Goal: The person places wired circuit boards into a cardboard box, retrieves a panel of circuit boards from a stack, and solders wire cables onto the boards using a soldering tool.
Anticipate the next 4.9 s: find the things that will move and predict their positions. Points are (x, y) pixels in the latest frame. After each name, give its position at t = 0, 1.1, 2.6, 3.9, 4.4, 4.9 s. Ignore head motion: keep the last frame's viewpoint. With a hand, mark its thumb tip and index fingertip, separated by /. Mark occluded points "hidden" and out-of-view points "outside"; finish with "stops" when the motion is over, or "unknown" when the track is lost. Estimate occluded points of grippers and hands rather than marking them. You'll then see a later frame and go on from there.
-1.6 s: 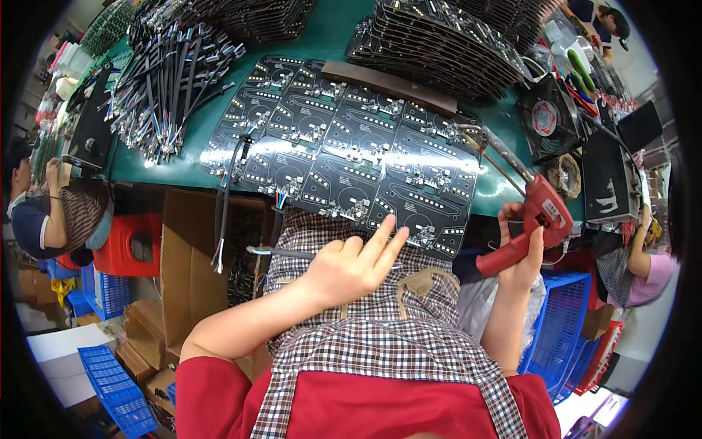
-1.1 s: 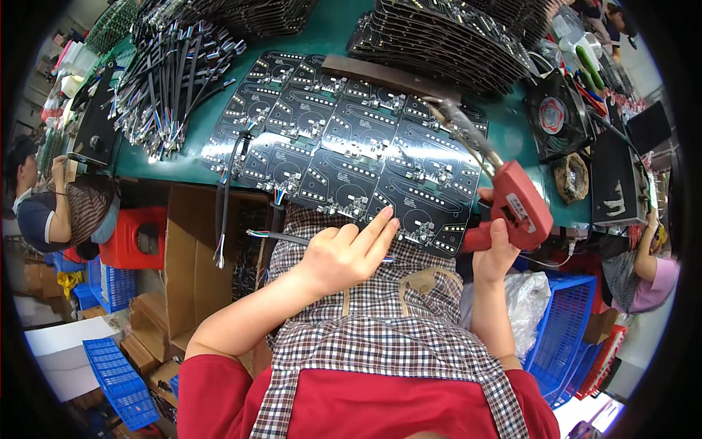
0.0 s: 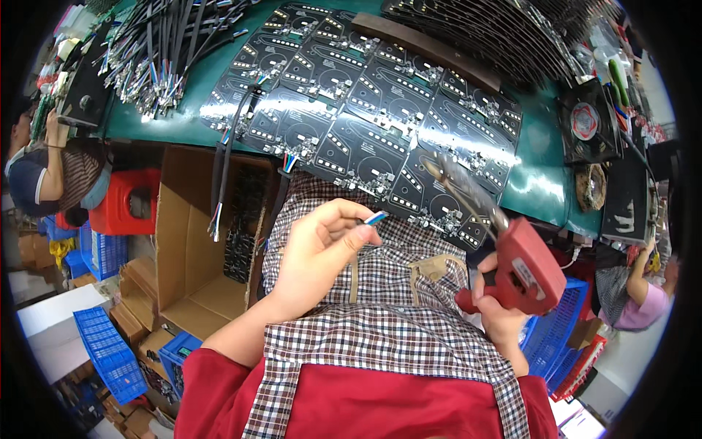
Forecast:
red soldering gun: (520, 258) (537, 253) (484, 269) (493, 266) (487, 273) (490, 272)
black cable with colored wire ends: (356, 226) (348, 236) (345, 210) (352, 206) (352, 219) (352, 224)
left hand: (368, 230)/(372, 218) (356, 249)/(372, 221) (357, 220)/(358, 193) (360, 220)/(361, 199) (356, 230)/(363, 198) (366, 225)/(368, 202)
right hand: (475, 303)/(489, 251) (478, 282)/(491, 249) (451, 299)/(464, 255) (459, 300)/(469, 247) (456, 297)/(463, 262) (457, 297)/(468, 255)

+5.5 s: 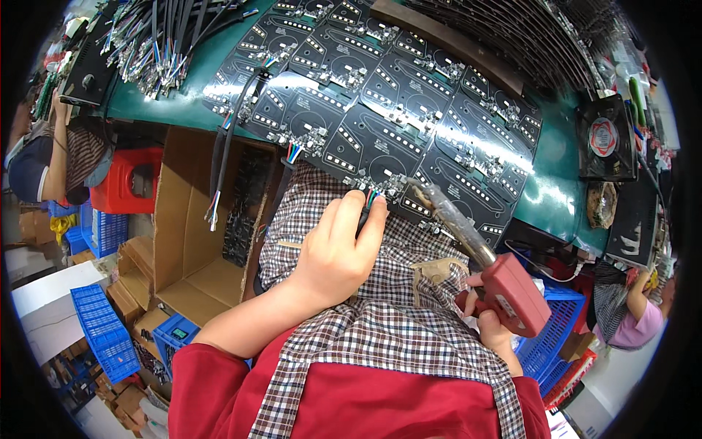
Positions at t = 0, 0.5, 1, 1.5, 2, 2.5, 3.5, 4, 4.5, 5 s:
red soldering gun: (509, 288) (529, 274) (549, 283) (533, 310) (524, 305) (520, 302) (513, 305) (521, 313) (521, 313) (509, 306)
black cable with colored wire ends: (361, 222) (362, 201) (346, 242) stops
black cable with colored wire ends: hidden hidden outside (414, 256) (424, 238) (422, 237) (433, 231) stops
left hand: (369, 230)/(378, 202) (374, 206)/(373, 181) outside (404, 263)/(431, 250) (415, 249)/(430, 235) (415, 249)/(428, 234) (419, 248)/(433, 234) (422, 250)/(429, 235) (421, 249)/(432, 235) (427, 243)/(431, 238)
right hand: (472, 316)/(481, 272) (508, 302)/(505, 258) (526, 305)/(536, 261) (509, 339)/(513, 288) (502, 341)/(507, 282) (492, 329)/(503, 281) (482, 327)/(493, 296) (484, 326)/(496, 298) (493, 336)/(494, 301) (480, 326)/(491, 290)

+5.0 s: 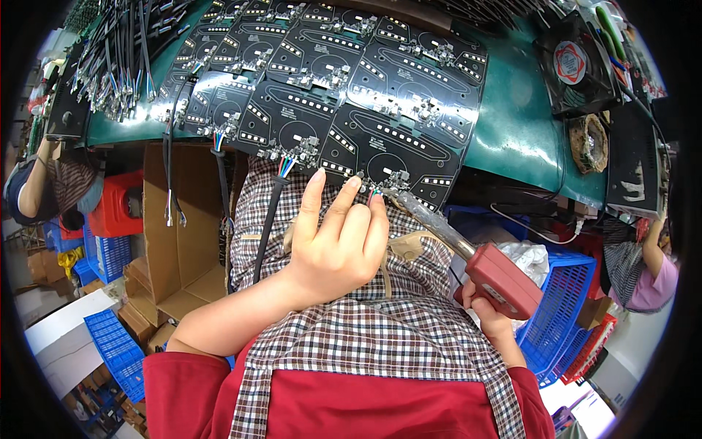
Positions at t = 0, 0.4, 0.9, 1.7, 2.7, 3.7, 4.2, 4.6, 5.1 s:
red soldering gun: (497, 275) (502, 283) (502, 284) (508, 284) (502, 280) (510, 288) (492, 284) (485, 284) (523, 285)
black cable with colored wire ends: (371, 199) (372, 199) (380, 202) (388, 199) (380, 196) (342, 267) (356, 261) (356, 259) (262, 209)
left hand: (368, 210)/(371, 204) (371, 212)/(374, 205) (375, 228)/(382, 208) (376, 224)/(386, 205) (366, 219)/(379, 200) (386, 208)/(401, 198) (380, 212)/(404, 199) (379, 215)/(399, 199) (376, 256)/(402, 247)
right hand: (465, 302)/(474, 260) (463, 297)/(475, 272) (470, 309)/(476, 269) (467, 306)/(479, 262) (470, 303)/(478, 257) (480, 313)/(492, 263) (459, 303)/(478, 260) (456, 297)/(479, 258) (493, 309)/(505, 259)

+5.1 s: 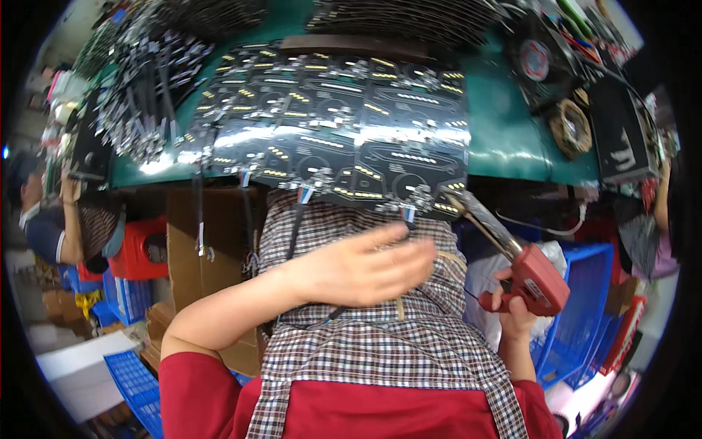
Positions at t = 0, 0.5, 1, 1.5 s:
red soldering gun: (535, 278) (562, 221) (545, 141) (470, 54)
black cable with colored wire ends: hidden hidden (163, 64) (248, 132)
left hand: (392, 268)/(415, 257) (304, 270)/(328, 250) (173, 60)/(163, 56) (251, 140)/(257, 111)
right hand: (509, 305)/(515, 257) (543, 248)/(544, 211) (519, 169)/(521, 131) (446, 98)/(446, 58)

